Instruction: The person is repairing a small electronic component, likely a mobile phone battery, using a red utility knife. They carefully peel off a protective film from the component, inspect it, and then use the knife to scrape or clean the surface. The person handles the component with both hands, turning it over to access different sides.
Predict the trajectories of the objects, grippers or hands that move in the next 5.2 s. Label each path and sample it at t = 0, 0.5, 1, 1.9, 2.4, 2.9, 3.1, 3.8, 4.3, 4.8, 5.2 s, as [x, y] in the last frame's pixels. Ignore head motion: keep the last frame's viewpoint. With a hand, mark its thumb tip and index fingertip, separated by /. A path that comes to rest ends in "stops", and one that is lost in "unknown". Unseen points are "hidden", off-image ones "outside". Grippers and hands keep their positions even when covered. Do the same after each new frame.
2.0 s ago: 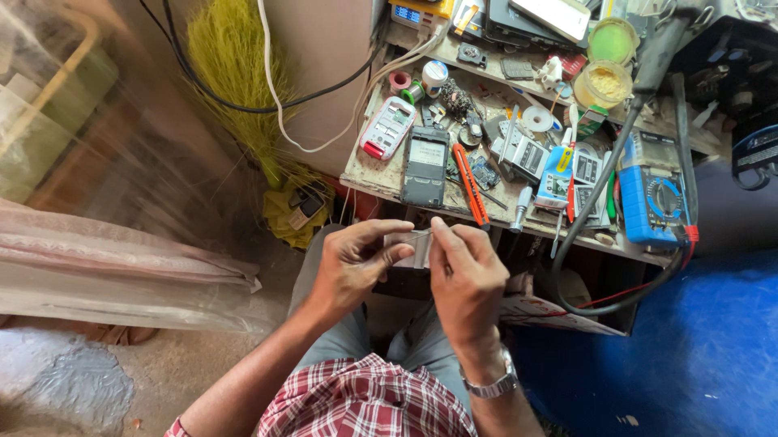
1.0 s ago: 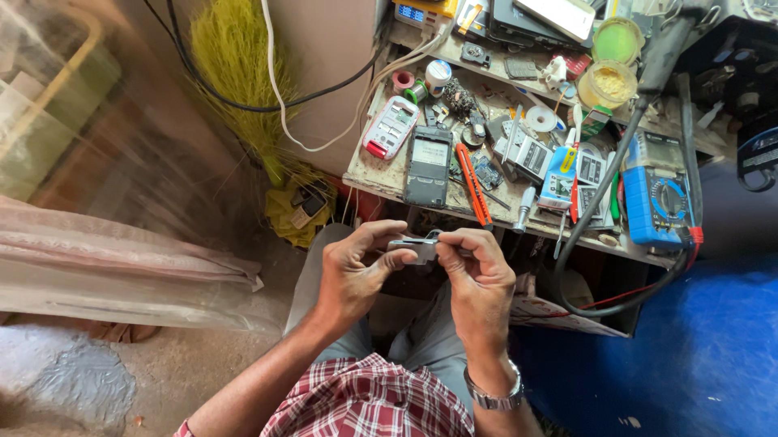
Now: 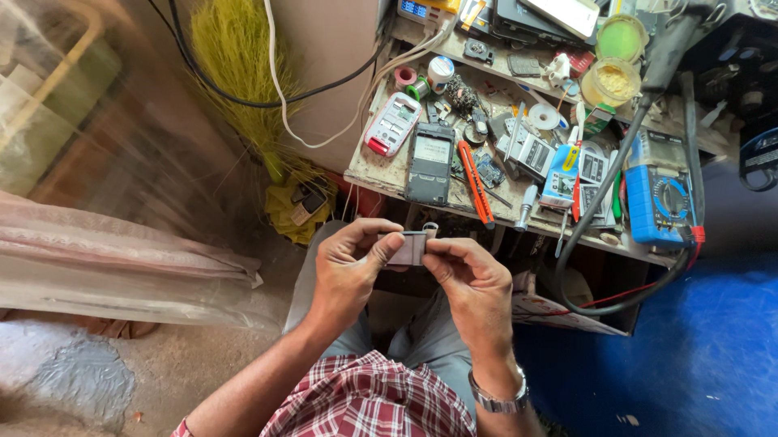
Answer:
small phone battery with silver-white label wrap: [407, 248] [406, 249] [410, 249] [414, 253] [409, 250] [407, 249] [401, 250] [408, 265] [409, 265] [405, 239] [412, 243]
left hand: [397, 242]/[398, 230] [399, 242]/[400, 225] [404, 245]/[407, 218] [406, 242]/[415, 240] [401, 242]/[407, 238] [402, 242]/[405, 238] [396, 239]/[401, 235] [402, 256]/[404, 241] [396, 256]/[400, 251] [385, 230]/[394, 227] [387, 245]/[397, 236]
right hand: [425, 261]/[429, 245] [427, 263]/[429, 243] [432, 263]/[439, 228] [434, 260]/[443, 235] [428, 260]/[436, 246] [416, 266]/[436, 242] [416, 273]/[420, 225] [419, 278]/[411, 238] [434, 286]/[421, 230] [432, 282]/[441, 278] [429, 261]/[439, 245]

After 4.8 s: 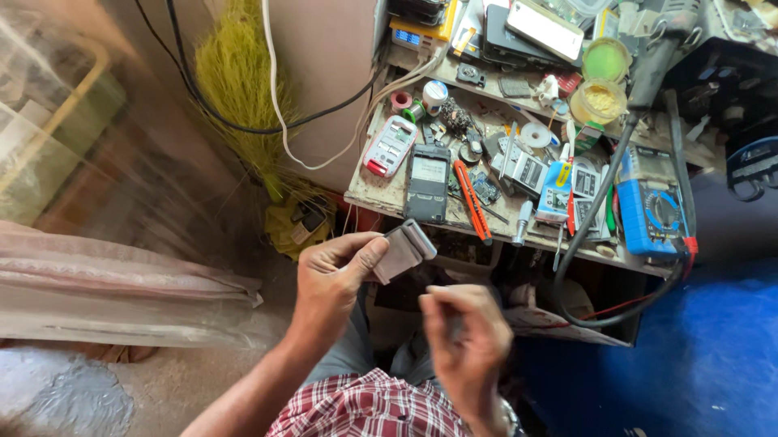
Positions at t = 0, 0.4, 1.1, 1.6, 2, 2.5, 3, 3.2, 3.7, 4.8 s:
small phone battery with silver-white label wrap: [400, 252] [407, 255] [415, 267] [425, 280] [430, 283] [428, 294] [429, 289] [429, 286] [429, 280] [438, 276]
left hand: [380, 244]/[388, 240] [382, 259]/[391, 249] [390, 276]/[401, 262] [400, 282]/[408, 260] [407, 289]/[410, 275] [397, 301]/[404, 297] [401, 295]/[405, 289] [402, 292]/[406, 282] [408, 281]/[407, 272] [417, 275]/[418, 265]
right hand: [427, 294]/[437, 290] [424, 273]/[433, 257] [439, 279]/[443, 265] [448, 289]/[453, 275] [458, 286]/[470, 265] [453, 290]/[462, 273] [453, 289]/[463, 271] [454, 289]/[463, 271] [453, 286]/[463, 268] [453, 293]/[464, 265]

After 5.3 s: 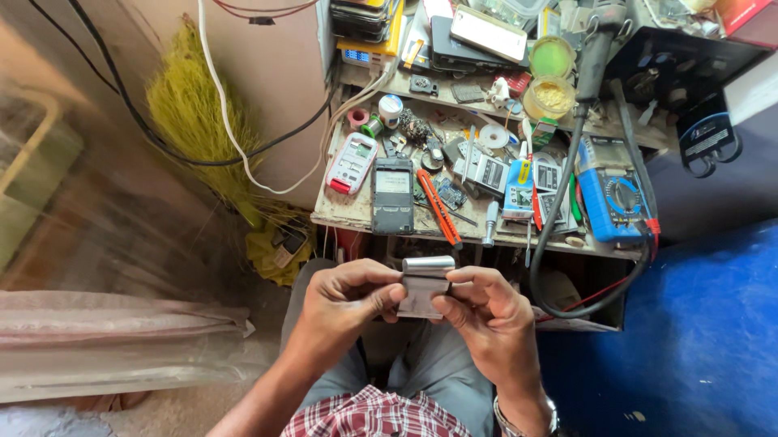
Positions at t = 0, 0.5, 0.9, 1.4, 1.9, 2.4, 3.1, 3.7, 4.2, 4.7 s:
small phone battery with silver-white label wrap: [424, 291] [423, 294] [420, 294] [420, 303] [411, 342] [415, 392] [419, 398] [420, 408] [419, 414] [420, 416]
left hand: [400, 293]/[403, 286] [399, 297]/[405, 291] [405, 290]/[410, 288] [407, 298]/[409, 294] [397, 333]/[397, 329] [403, 388]/[401, 384] [405, 392]/[404, 381] [407, 402]/[410, 386] [402, 385]/[411, 392] [410, 399]/[417, 395]
right hand: [439, 303]/[449, 277] [436, 306]/[450, 279] [437, 311]/[452, 279] [443, 298]/[431, 287] [426, 334]/[419, 319] [430, 387]/[426, 381] [433, 392]/[430, 387] [433, 409]/[430, 390] [430, 418]/[428, 401] [433, 424]/[424, 416]

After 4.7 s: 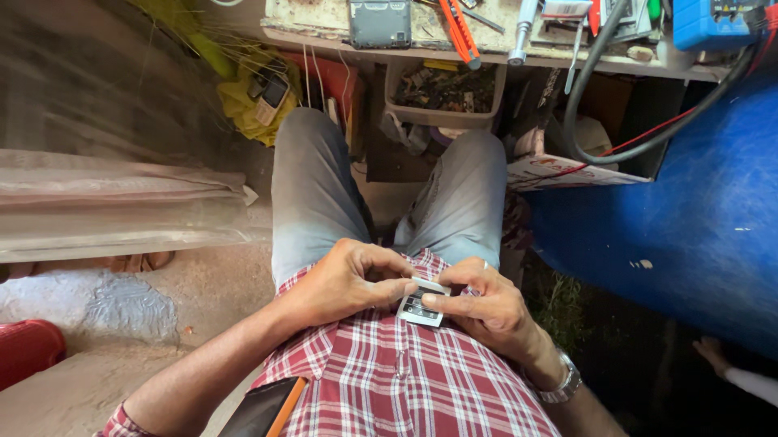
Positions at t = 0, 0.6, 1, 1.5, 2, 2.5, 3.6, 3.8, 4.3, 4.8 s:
small phone battery with silver-white label wrap: [423, 303] [420, 295] [416, 243] [396, 180] [379, 153] [381, 131] [414, 134] [435, 138] [431, 151] [427, 155]
smartphone in orange case: [267, 410] [267, 410] [267, 410] [307, 341] [387, 198] hidden hidden hidden hidden hidden
left hand: [411, 287]/[419, 281] [406, 284]/[416, 277] [401, 239]/[408, 229] [372, 179]/[380, 162] [357, 152]/[362, 139] [356, 133]/[361, 119] [389, 135]/[392, 128] [409, 140]/[411, 138] [416, 163]/[418, 150] [430, 172]/[431, 160]
right hand: [439, 311]/[427, 303] [446, 316]/[428, 304] [468, 256]/[470, 229] [271, 410]/[259, 388] [461, 189]/[425, 167] [586, 122]/[578, 111] [675, 178]/[697, 148] [517, 183]/[521, 156] [448, 171]/[449, 159] [444, 174]/[449, 159]

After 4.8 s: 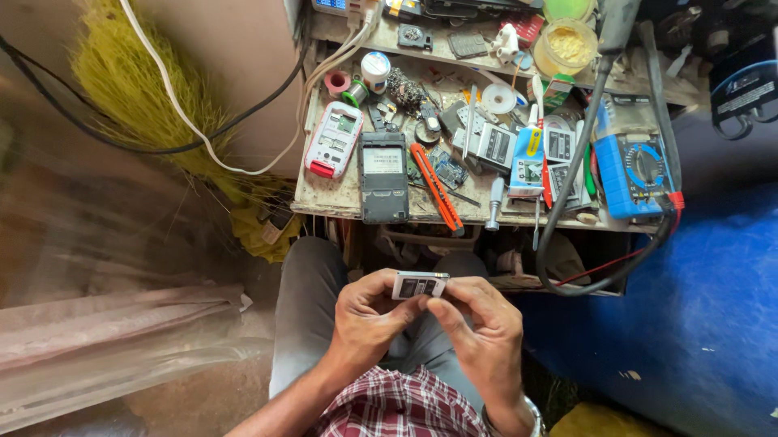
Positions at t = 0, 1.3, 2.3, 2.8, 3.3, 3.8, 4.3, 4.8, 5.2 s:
small phone battery with silver-white label wrap: [419, 286] [407, 290] [377, 228] [374, 200] [378, 202] [380, 203] [400, 216] [402, 199] [396, 192]
red-orange utility knife: [436, 188] [436, 188] [442, 186] [438, 200] [416, 201] [417, 204] [458, 209] [485, 189] [475, 203]
left hand: [423, 301]/[423, 289] [425, 289]/[426, 286] [395, 237]/[397, 222] [390, 208]/[394, 194] [384, 212]/[395, 194] [386, 214]/[397, 196] [410, 229]/[413, 214] [403, 214]/[404, 199] [386, 200]/[380, 161]
right hand: [435, 306]/[438, 292] [427, 310]/[423, 299] [443, 203]/[461, 198] [458, 231]/[454, 195] [455, 239]/[435, 210] [453, 239]/[436, 212] [439, 222]/[441, 205] [437, 206]/[433, 197] [427, 214]/[424, 208]

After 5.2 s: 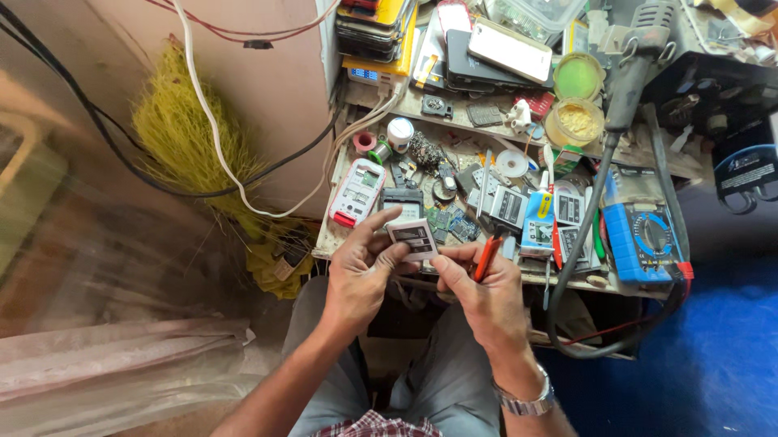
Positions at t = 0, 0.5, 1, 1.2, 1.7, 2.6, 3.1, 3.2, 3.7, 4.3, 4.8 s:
small phone battery with silver-white label wrap: [412, 240] [430, 248] [434, 249] [436, 245] [419, 251] [420, 259] [421, 265] [421, 267] [420, 267] [420, 269] [406, 260]
red-orange utility knife: [486, 259] [495, 255] [486, 266] [495, 262] [492, 268] [490, 277] [490, 270] [493, 271] [485, 280] [478, 277] [484, 270]
left hand: [402, 248]/[399, 211] [408, 259]/[413, 251] [408, 262]/[419, 256] [410, 264]/[419, 254] [421, 249]/[424, 230] [423, 250]/[425, 245] [426, 258]/[426, 255] [426, 257]/[425, 255] [426, 257]/[421, 255] [423, 261]/[418, 260] [403, 250]/[399, 250]
right hand: [440, 263]/[437, 257] [450, 262]/[444, 256] [455, 261]/[444, 260] [456, 259]/[448, 256] [442, 268]/[439, 263] [448, 265]/[443, 268] [445, 266]/[439, 264] [445, 264]/[439, 262] [446, 264]/[444, 261] [442, 263]/[449, 264] [429, 276]/[432, 261]

